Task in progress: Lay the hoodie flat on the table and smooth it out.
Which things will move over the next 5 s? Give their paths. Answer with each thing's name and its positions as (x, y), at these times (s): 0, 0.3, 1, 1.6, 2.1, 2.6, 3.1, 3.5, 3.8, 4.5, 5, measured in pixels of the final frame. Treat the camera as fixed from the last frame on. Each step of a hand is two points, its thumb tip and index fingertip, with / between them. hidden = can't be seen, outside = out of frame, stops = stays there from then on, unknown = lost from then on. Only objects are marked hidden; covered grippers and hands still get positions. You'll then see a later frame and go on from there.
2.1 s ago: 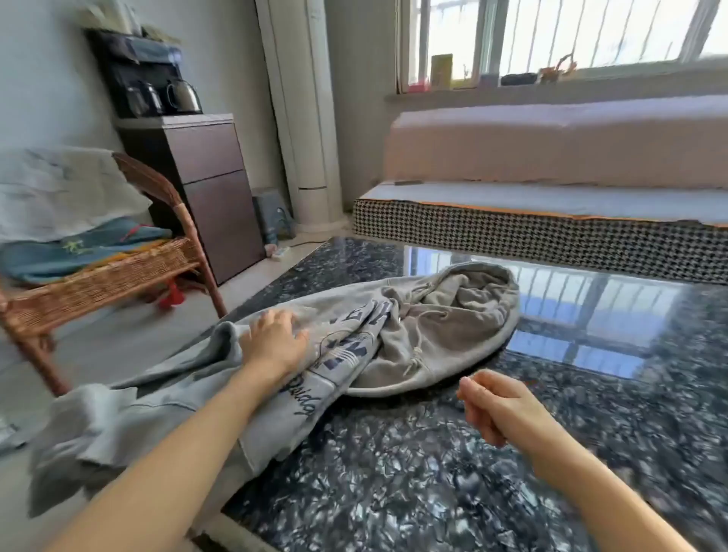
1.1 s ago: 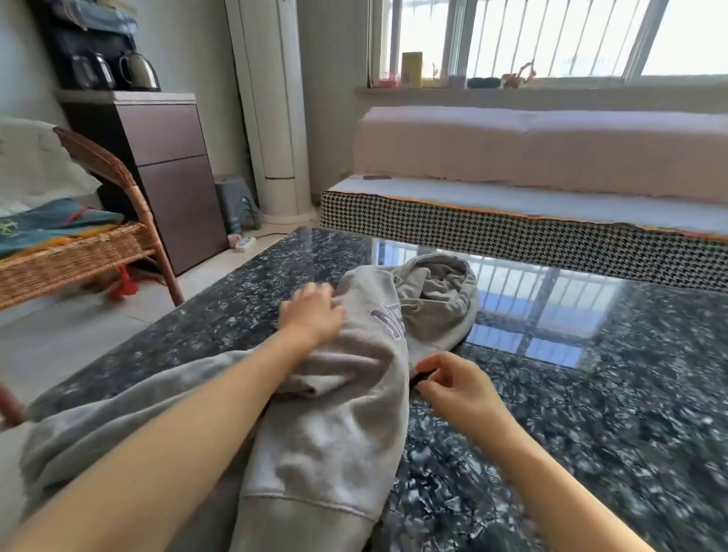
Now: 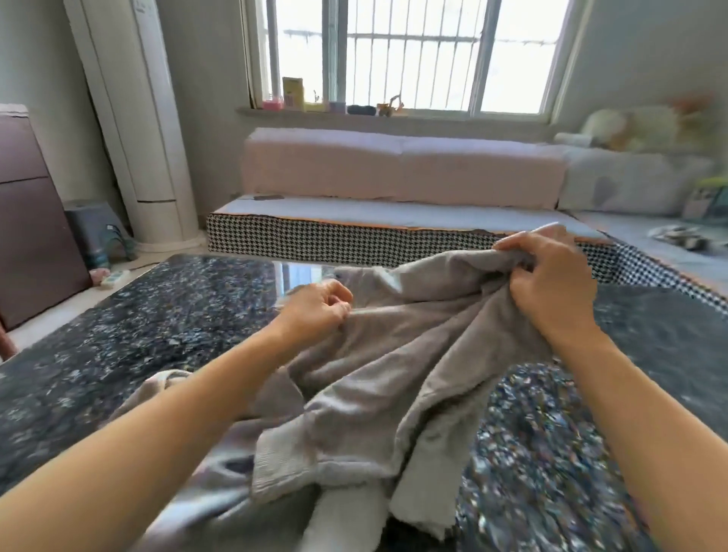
gray hoodie: (364, 387) (417, 414) (395, 417) (411, 401) (379, 333) (383, 401) (377, 400) (372, 397) (379, 383) (349, 378) (352, 354)
left hand: (348, 305)/(355, 302) (359, 344)/(360, 340) (365, 349)/(362, 345) (388, 340)/(379, 315) (291, 230)/(303, 219) (275, 361)/(260, 340) (206, 413)/(206, 407) (214, 338)/(222, 293) (246, 369)/(232, 348) (211, 350)/(216, 337) (238, 332)/(232, 314)
right hand: (525, 268)/(498, 246) (615, 326)/(599, 306) (420, 357)/(414, 342) (440, 306)/(444, 295) (421, 245)/(460, 192) (349, 374)/(342, 321) (279, 429)/(276, 382) (259, 456)/(254, 405) (299, 438)/(300, 396) (314, 343)/(318, 329) (320, 315)/(330, 300)

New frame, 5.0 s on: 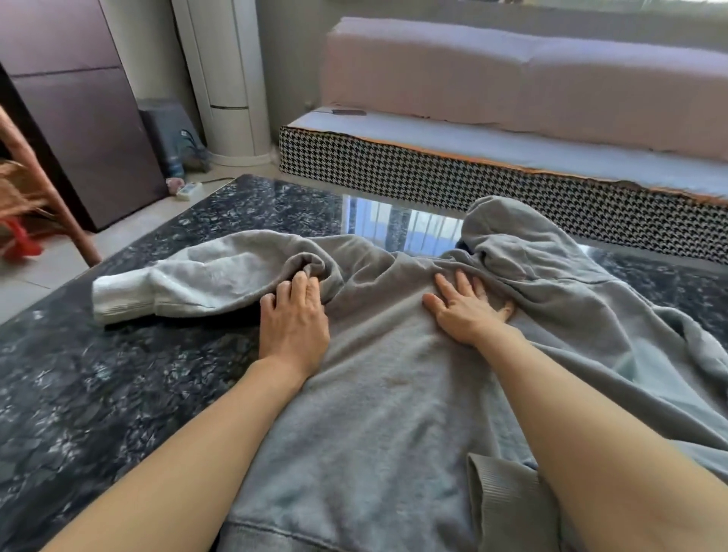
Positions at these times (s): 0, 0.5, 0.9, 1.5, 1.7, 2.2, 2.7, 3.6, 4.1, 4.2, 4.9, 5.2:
gray hoodie: (466, 359) (483, 358) (497, 405) (515, 438) (515, 437) (517, 427) (532, 463) (547, 430) (541, 435) (604, 470) (537, 420) (525, 412)
left hand: (316, 303)/(309, 274) (313, 291)/(308, 254) (286, 394)/(267, 392) (296, 411)/(323, 429) (289, 398)/(294, 416) (316, 458)/(305, 390) outside/(709, 442) outside outside outside (418, 366)/(405, 346) (418, 347)/(413, 341)
right hand: (424, 292)/(437, 269) (371, 393)/(376, 345) outside/(332, 545) (394, 477)/outside (371, 529)/(393, 521) outside/(499, 465) outside outside outside outside (711, 470)/(717, 445) (726, 440)/(718, 429)

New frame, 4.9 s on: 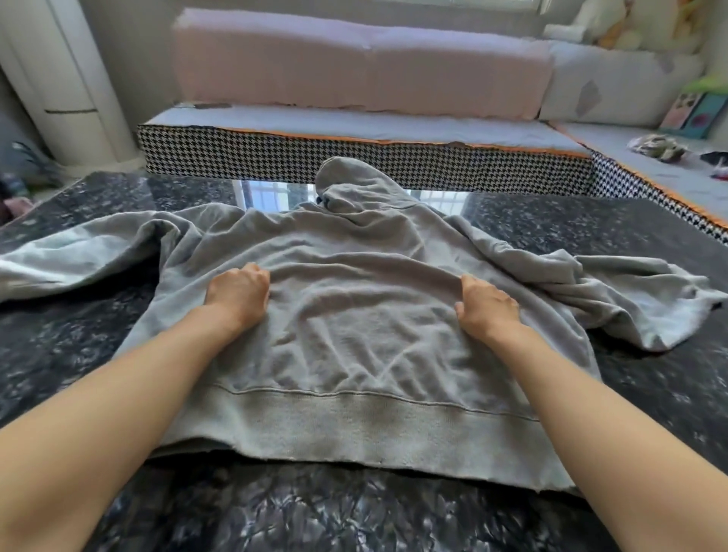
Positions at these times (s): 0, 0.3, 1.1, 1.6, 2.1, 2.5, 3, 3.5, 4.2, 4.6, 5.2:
gray hoodie: (358, 302) (353, 300) (357, 280) (358, 293) (354, 299) (339, 337) (325, 366) (343, 332) (344, 332) (350, 337) (342, 339)
left hand: (268, 285)/(259, 277) (269, 274)/(266, 273) (260, 247)/(262, 243) (328, 421)/(335, 409) (236, 407)/(245, 410) (175, 444)/(166, 450) (83, 476)/(123, 458) (137, 359)/(128, 361) (114, 371)/(110, 348) (92, 383)/(95, 366) (552, 498)/(549, 443)
right hand: (457, 299)/(463, 286) (465, 281)/(466, 278) (450, 271)/(458, 252) (383, 422)/(392, 399) (448, 397)/(426, 387) (412, 448)/(423, 438) (420, 465)/(417, 441) (270, 420)/(270, 374) (370, 385)/(371, 359) (446, 401)/(454, 361) (598, 385)/(612, 390)

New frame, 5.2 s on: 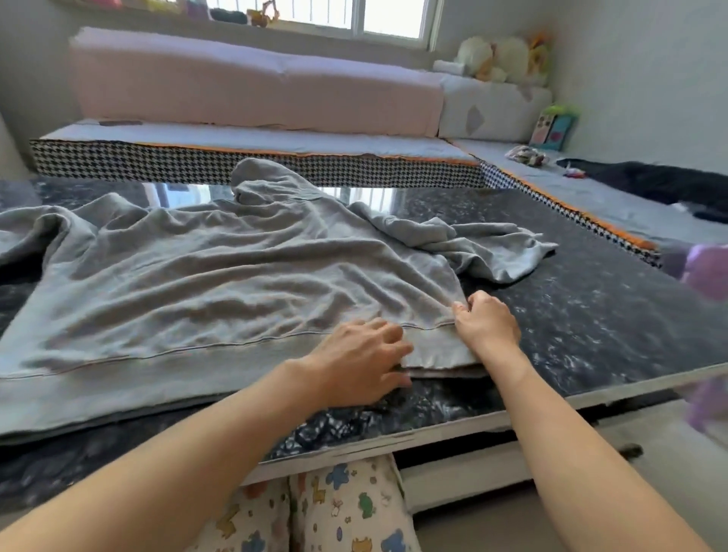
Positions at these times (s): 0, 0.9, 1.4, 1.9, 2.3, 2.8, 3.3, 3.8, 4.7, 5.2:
gray hoodie: (250, 285) (250, 283) (273, 282) (255, 284) (260, 281) (263, 279) (256, 298) (245, 273) (266, 293) (272, 275)
left hand: (415, 366)/(416, 336) (410, 365)/(413, 371) (174, 291)/(180, 284) (28, 321)/(38, 333) (66, 336)/(45, 343) outside/(6, 340) outside outside (257, 314)/(255, 280) (392, 263)/(386, 245)
right hand: (456, 299)/(470, 305) (481, 311)/(482, 326) (436, 295)/(450, 312) (423, 278)/(431, 296) (445, 284)/(456, 292) (481, 295)/(486, 301) (477, 304)/(490, 302) (491, 253)/(491, 246) (340, 307)/(344, 291) (454, 268)/(456, 252)

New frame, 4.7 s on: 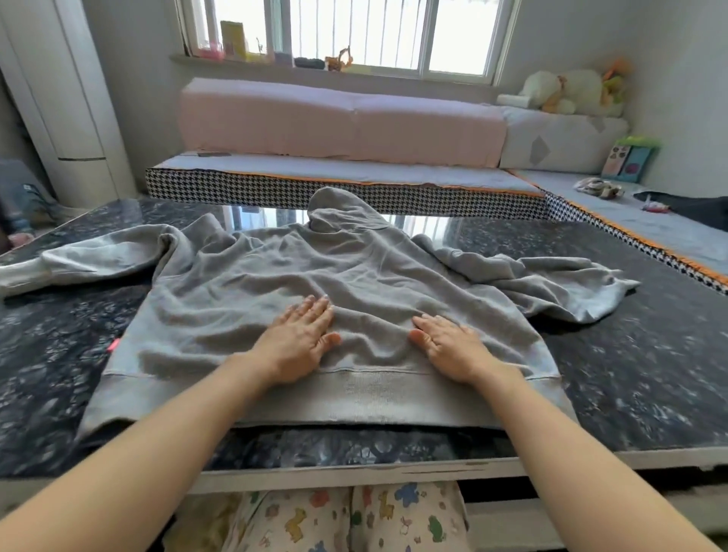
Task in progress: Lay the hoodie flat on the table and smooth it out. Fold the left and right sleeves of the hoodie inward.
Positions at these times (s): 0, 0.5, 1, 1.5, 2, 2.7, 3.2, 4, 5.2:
gray hoodie: (341, 310) (343, 294) (352, 293) (346, 293) (354, 293) (347, 301) (352, 294) (337, 300) (334, 287)
left hand: (335, 328)/(332, 297) (460, 290)/(453, 272) (467, 305)/(456, 282) (468, 304)/(456, 283) (538, 381)/(544, 363) (481, 319)/(484, 317) (372, 315)/(377, 321) (350, 348)/(361, 326) (353, 332)/(369, 306)
right hand: (409, 329)/(411, 313) (521, 300)/(523, 284) (547, 289)/(556, 293) (499, 280)/(519, 284) (545, 292)/(529, 280) (491, 291)/(487, 287) (435, 324)/(435, 301) (378, 340)/(371, 324) (343, 291)/(333, 286)

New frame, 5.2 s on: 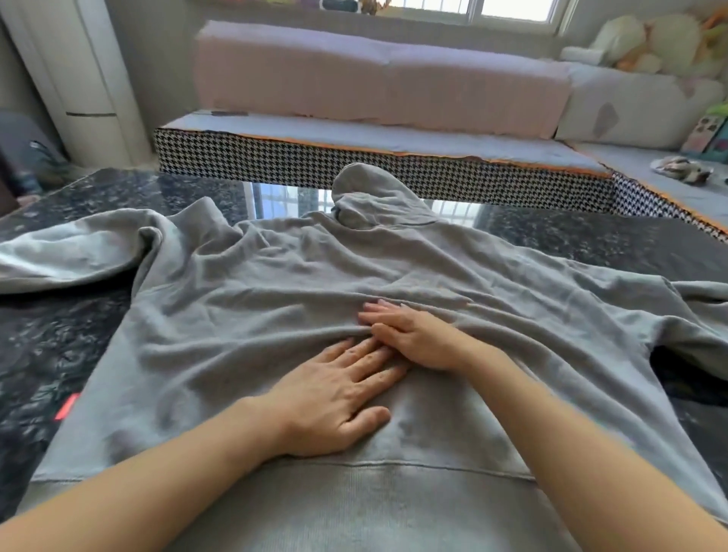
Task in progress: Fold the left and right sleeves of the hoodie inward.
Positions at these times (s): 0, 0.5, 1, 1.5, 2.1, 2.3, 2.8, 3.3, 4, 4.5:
gray hoodie: (364, 319) (371, 324) (371, 317) (369, 316) (370, 304) (366, 305) (370, 299) (373, 291) (385, 316) (378, 334)
left hand: (392, 410)/(413, 353) (322, 238)/(322, 240) (310, 231)/(311, 230) (286, 223)/(283, 225) (270, 204)/(265, 201) (278, 211)/(271, 215) (282, 205)/(273, 209) (379, 249)/(377, 233) (347, 319)/(339, 289) (268, 336)/(270, 307)
right hand: (375, 321)/(361, 309) (425, 251)/(431, 248) (429, 231)/(429, 235) (481, 242)/(480, 243) (487, 230)/(484, 232) (488, 235)/(482, 234) (505, 225)/(502, 223) (375, 255)/(381, 235) (444, 333)/(460, 306) (532, 381)/(550, 350)

